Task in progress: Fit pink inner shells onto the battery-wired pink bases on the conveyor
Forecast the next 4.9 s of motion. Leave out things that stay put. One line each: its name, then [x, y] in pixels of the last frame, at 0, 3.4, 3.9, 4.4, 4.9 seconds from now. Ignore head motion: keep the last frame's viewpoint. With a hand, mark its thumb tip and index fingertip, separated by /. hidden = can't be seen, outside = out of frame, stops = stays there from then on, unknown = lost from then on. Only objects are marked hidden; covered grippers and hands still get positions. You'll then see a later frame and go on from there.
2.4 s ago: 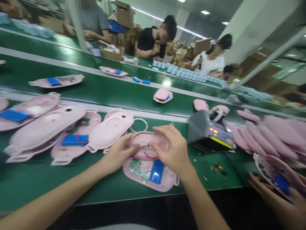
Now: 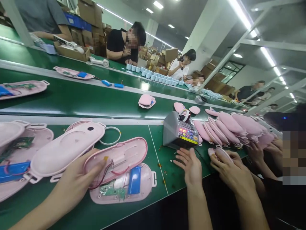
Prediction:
pink inner shell: [116, 160] [127, 103] stops
pink base with battery: hidden [122, 179] [137, 193] [133, 185] [135, 191]
pink inner shell: hidden hidden hidden outside [137, 145]
left hand: [107, 159]/[103, 167] [105, 160]/[102, 151] [99, 214]/[101, 195] [123, 176]/[116, 179] [114, 176]/[116, 179]

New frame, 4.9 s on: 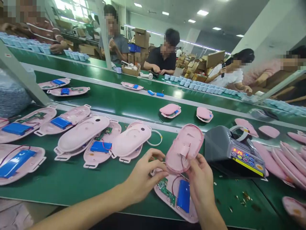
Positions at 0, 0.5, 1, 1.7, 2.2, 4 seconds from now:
pink inner shell: [185, 149] [188, 168] [175, 160] [181, 161] [180, 161] [177, 157]
left hand: [165, 171]/[167, 174] [160, 162]/[157, 152] [164, 165]/[163, 155] [171, 158]/[169, 154] [175, 158]/[176, 154] [176, 156]/[172, 151]
right hand: [188, 153]/[188, 152] [170, 167]/[184, 153] [163, 158]/[165, 150] [244, 172]/[232, 174] [244, 170]/[234, 171] [249, 183]/[241, 186]

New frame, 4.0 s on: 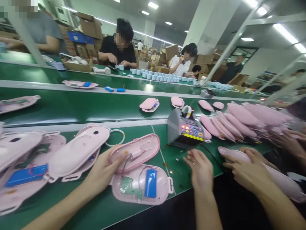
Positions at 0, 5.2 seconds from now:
pink inner shell: [135, 153] [123, 105]

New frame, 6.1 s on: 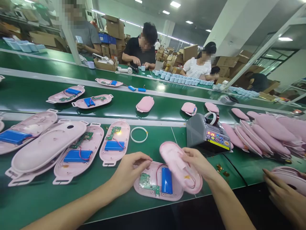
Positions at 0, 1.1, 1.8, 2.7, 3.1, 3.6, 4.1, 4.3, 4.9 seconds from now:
pink inner shell: [181, 167] [165, 155] [152, 156] [158, 152] [150, 156] [153, 155] [151, 155] [153, 153] [150, 148]
left hand: [149, 162]/[151, 165] [142, 157]/[147, 158] [148, 153]/[148, 149] [152, 152]/[148, 148] [149, 155]/[147, 150] [146, 156]/[146, 152] [148, 153]/[145, 153] [148, 154]/[144, 153] [144, 149]/[143, 149]
right hand: [177, 154]/[178, 157] [165, 156]/[172, 142] [149, 148]/[147, 147] [215, 151]/[213, 155] [146, 149]/[144, 152] [148, 147]/[151, 143] [210, 149]/[201, 153] [222, 149]/[214, 150] [145, 160]/[141, 164]

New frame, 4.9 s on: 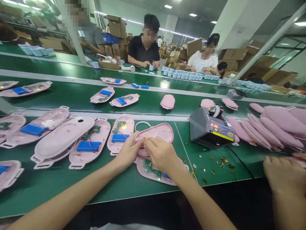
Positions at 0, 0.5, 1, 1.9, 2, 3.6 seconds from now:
pink base with battery: [160, 171] [160, 171] [160, 171] [160, 171] [160, 171] [165, 108]
pink inner shell: [154, 138] [157, 138] [153, 134] [152, 134] [151, 134] [167, 103]
left hand: [148, 139]/[147, 140] [146, 139]/[147, 140] [146, 136]/[144, 137] [139, 138]/[142, 137] [140, 138]/[143, 138] [168, 99]/[161, 98]
right hand: [149, 148]/[145, 152] [150, 143]/[149, 149] [147, 135]/[146, 139] [143, 147]/[144, 155] [144, 147]/[145, 155] unknown

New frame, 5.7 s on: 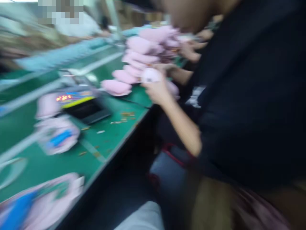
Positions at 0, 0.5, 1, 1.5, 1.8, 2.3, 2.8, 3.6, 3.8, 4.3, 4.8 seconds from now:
pink base with battery: hidden [52, 208] outside outside outside stops
pink inner shell: hidden hidden [40, 222] outside outside outside outside outside outside outside outside

